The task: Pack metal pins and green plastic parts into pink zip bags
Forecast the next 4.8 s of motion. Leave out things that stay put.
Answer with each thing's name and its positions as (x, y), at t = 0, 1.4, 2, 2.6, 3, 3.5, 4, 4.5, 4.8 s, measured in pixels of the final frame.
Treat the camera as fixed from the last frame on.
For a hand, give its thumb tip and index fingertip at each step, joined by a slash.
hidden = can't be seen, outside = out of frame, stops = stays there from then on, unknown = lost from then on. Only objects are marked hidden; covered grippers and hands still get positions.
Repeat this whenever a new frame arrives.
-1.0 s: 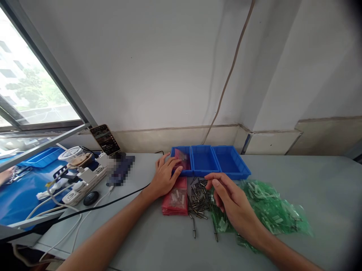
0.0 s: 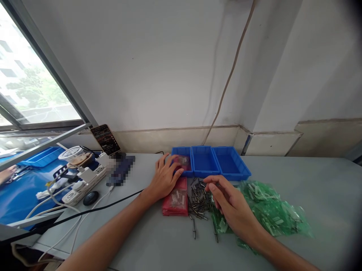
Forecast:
pink zip bag with small parts: (176, 197) (176, 197) (178, 197) (188, 194) (195, 198) (197, 198) (197, 188) stops
left hand: (181, 169)/(182, 167) (179, 168)/(180, 164) (178, 168)/(181, 164) (186, 182)/(182, 167) (188, 186)/(194, 181) (187, 188)/(193, 183) (193, 192)/(197, 188) (197, 194)/(195, 195) (197, 195)/(196, 196)
right hand: (210, 183)/(204, 184) (196, 220)/(184, 213) (194, 225)/(182, 212) (209, 200)/(196, 195) (211, 185)/(203, 186) (209, 186)/(199, 185) (205, 190)/(201, 192) (205, 190)/(203, 195) (205, 190)/(205, 197)

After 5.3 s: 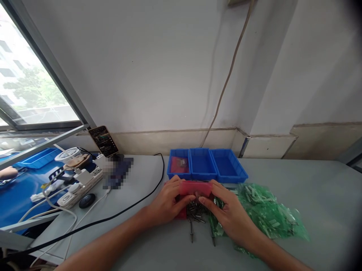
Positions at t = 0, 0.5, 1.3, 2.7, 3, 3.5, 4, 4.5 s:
left hand: (195, 196)/(196, 198) (195, 197)/(196, 198) (193, 195)/(196, 189) (193, 196)/(195, 187) (192, 195)/(195, 185) (195, 198)/(196, 189) (190, 190)/(191, 191) (190, 190)/(191, 190)
right hand: (201, 195)/(198, 199) (201, 195)/(198, 200) (201, 193)/(199, 195) (202, 193)/(198, 193) (202, 194)/(197, 191) (204, 189)/(201, 190) (203, 188)/(198, 181) (203, 188)/(198, 183)

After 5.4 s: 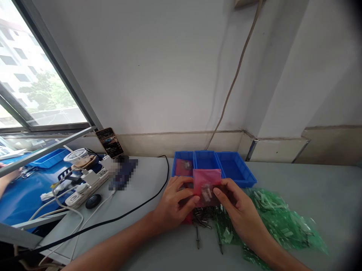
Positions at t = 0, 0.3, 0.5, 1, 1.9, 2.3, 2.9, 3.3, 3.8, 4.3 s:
pink zip bag with small parts: (207, 187) (209, 186) (207, 187) (206, 188) (206, 197) (207, 193) (204, 192) (205, 194) (205, 196) (203, 198)
left hand: (196, 198)/(199, 198) (198, 204)/(202, 195) (201, 207)/(200, 205) (198, 205)/(207, 192) (190, 189)/(198, 185) (191, 190)/(196, 190) (197, 197)/(194, 198) (197, 199)/(196, 198) (198, 200)/(201, 199) (200, 204)/(201, 201)
right hand: (216, 187)/(213, 188) (218, 185)/(216, 183) (217, 185)/(216, 182) (221, 184)/(215, 190) (215, 189)/(208, 189) (213, 193)/(207, 191) (211, 193)/(207, 198) (210, 196)/(205, 201) (209, 201)/(203, 202) (209, 202)/(206, 208)

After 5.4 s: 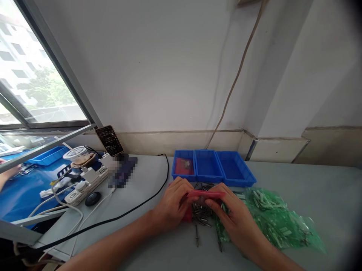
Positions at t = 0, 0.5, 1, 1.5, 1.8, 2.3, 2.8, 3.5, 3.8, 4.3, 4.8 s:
pink zip bag with small parts: (205, 195) (205, 191) (204, 190) (201, 188) (200, 188) (203, 188) (203, 187) (209, 190) (205, 190) (202, 190) (202, 188)
left hand: (196, 197)/(196, 202) (195, 194)/(196, 194) (196, 194)/(197, 192) (194, 192)/(195, 189) (194, 192)/(194, 192) (198, 194)/(198, 191) (196, 191)/(197, 193) (196, 203)/(205, 194) (188, 194)/(205, 186) (191, 188)/(196, 185) (192, 186)/(190, 198)
right hand: (210, 198)/(204, 203) (210, 194)/(208, 196) (211, 194)/(209, 199) (211, 193)/(213, 202) (210, 195)/(211, 201) (210, 192)/(209, 198) (211, 191)/(209, 194) (220, 183)/(215, 189) (217, 185)/(215, 191) (218, 185)/(211, 200) (217, 188)/(208, 183)

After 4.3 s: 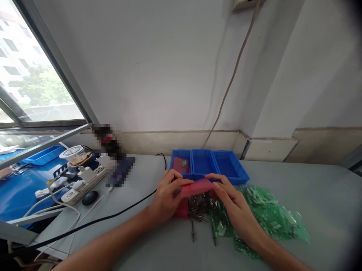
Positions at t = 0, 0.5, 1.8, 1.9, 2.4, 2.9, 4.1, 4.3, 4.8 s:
pink zip bag with small parts: (198, 187) (198, 185) (183, 165) stops
pink zip bag with small parts: hidden hidden (176, 199) (176, 199) (176, 199) (176, 199) (177, 196) (182, 195) (198, 194)
left hand: (187, 185)/(193, 183) (188, 184)/(187, 195) (179, 168)/(179, 171) (175, 165)/(172, 160) (176, 168)/(179, 164) (177, 172)/(182, 168) (176, 170)/(180, 165) (181, 174)/(182, 164) (186, 189)/(195, 185)
right hand: (213, 182)/(206, 196) (212, 185)/(203, 181) (210, 182)/(205, 194) (210, 182)/(205, 194) (207, 190)/(203, 198) (199, 206)/(192, 207) (197, 217)/(183, 209) (203, 206)/(190, 199) (213, 186)/(203, 177)

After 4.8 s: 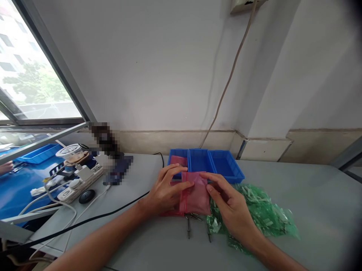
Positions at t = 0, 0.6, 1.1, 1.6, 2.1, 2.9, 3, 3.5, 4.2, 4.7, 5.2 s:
pink zip bag with small parts: (195, 193) (191, 188) (199, 188) (201, 189) (202, 188) (202, 185) (201, 184) (201, 181) (199, 187) (197, 191) (195, 186)
left hand: (183, 187)/(192, 183) (188, 189)/(187, 191) (190, 200)/(189, 197) (189, 199)/(194, 188) (188, 193)/(194, 187) (186, 193)/(196, 188) (186, 193)/(196, 187) (182, 190)/(196, 185) (184, 192)/(196, 187) (183, 190)/(192, 178) (188, 191)/(188, 191)
right hand: (209, 185)/(200, 176) (201, 188)/(199, 194) (206, 182)/(203, 177) (205, 182)/(202, 184) (206, 180)/(202, 184) (210, 179)/(202, 185) (211, 178)/(202, 186) (218, 177)/(210, 195) (208, 183)/(207, 188) (206, 184)/(209, 180) (207, 186)/(203, 185)

